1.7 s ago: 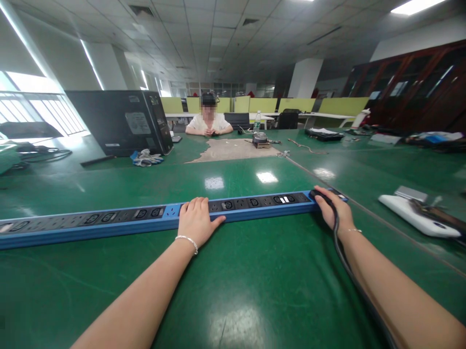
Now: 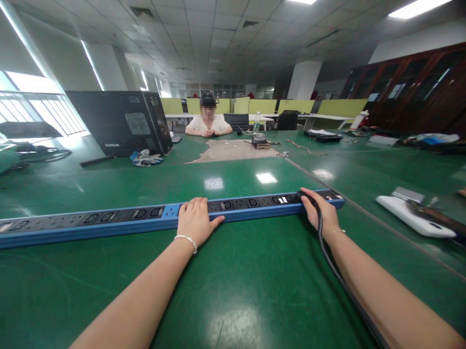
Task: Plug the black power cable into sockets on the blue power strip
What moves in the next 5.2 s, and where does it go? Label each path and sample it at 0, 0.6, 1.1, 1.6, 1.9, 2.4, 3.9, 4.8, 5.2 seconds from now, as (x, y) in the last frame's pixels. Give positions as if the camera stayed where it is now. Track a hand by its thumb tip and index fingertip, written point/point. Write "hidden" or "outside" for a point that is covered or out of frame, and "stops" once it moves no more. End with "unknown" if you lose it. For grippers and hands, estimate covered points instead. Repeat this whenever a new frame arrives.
black power cable with plug: (323, 249) (299, 248) (288, 249) (279, 251) (281, 254) (299, 254) (218, 268) (214, 267) (214, 265)
left hand: (222, 216)/(208, 200) (223, 216)/(209, 200) (222, 216)/(208, 199) (223, 216)/(209, 199) (222, 216)/(208, 200) (223, 216)/(208, 200) (211, 205)/(209, 195) (214, 208)/(220, 200) (215, 208)/(218, 200)
right hand: (303, 198)/(300, 191) (272, 196)/(269, 190) (269, 197)/(265, 191) (266, 203)/(262, 194) (266, 202)/(261, 194) (272, 192)/(270, 187) (212, 204)/(210, 196) (226, 218)/(221, 202) (227, 219)/(220, 201)

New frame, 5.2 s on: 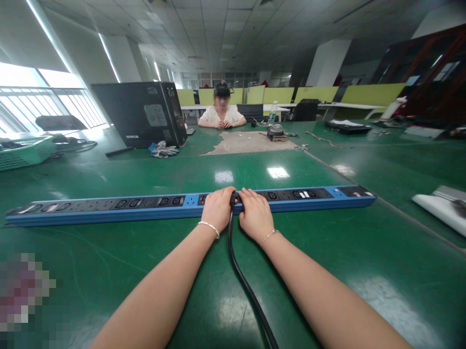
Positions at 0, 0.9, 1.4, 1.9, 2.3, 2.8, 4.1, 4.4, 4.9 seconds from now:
black power cable with plug: (232, 254) (174, 255) (177, 258) (176, 257) (177, 256) (179, 256) (129, 268) (133, 270) (122, 264)
left hand: (233, 200)/(236, 192) (185, 198)/(183, 188) (189, 198)/(187, 188) (192, 201)/(193, 192) (194, 202)/(193, 193) (196, 202)/(194, 194) (150, 203)/(150, 194) (150, 203)/(148, 194) (136, 191)/(131, 182)

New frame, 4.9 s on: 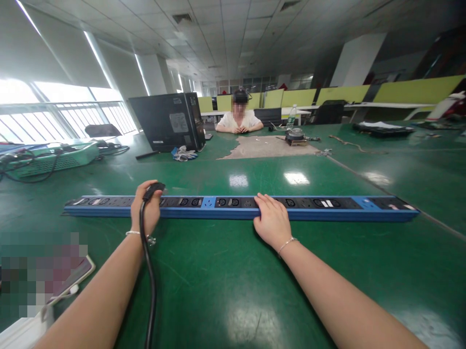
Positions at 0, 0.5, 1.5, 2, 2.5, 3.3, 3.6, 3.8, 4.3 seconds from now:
black power cable with plug: (148, 256) (187, 257) (187, 260) (180, 251) (225, 256) (240, 256) (241, 255) stops
left hand: (162, 191)/(157, 183) (205, 200)/(208, 191) (210, 204)/(212, 196) (194, 190)/(192, 182) (248, 198)/(246, 191) (245, 207)/(247, 195) (242, 208)/(244, 195) (243, 205)/(244, 195) (243, 203)/(240, 195)
right hand: (260, 215)/(255, 199) (260, 215)/(255, 199) (260, 215)/(255, 199) (260, 215)/(255, 198) (260, 216)/(255, 198) (251, 219)/(241, 199) (248, 209)/(241, 195) (247, 205)/(240, 195) (244, 201)/(248, 194)

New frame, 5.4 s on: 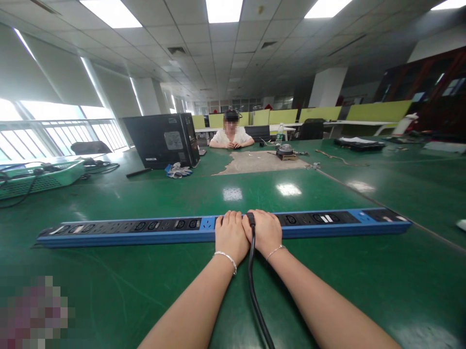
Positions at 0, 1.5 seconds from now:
black power cable with plug: (250, 273) (338, 276)
left hand: (244, 223)/(242, 214) (258, 233)/(241, 214)
right hand: (247, 218)/(246, 220) (307, 209)/(300, 208)

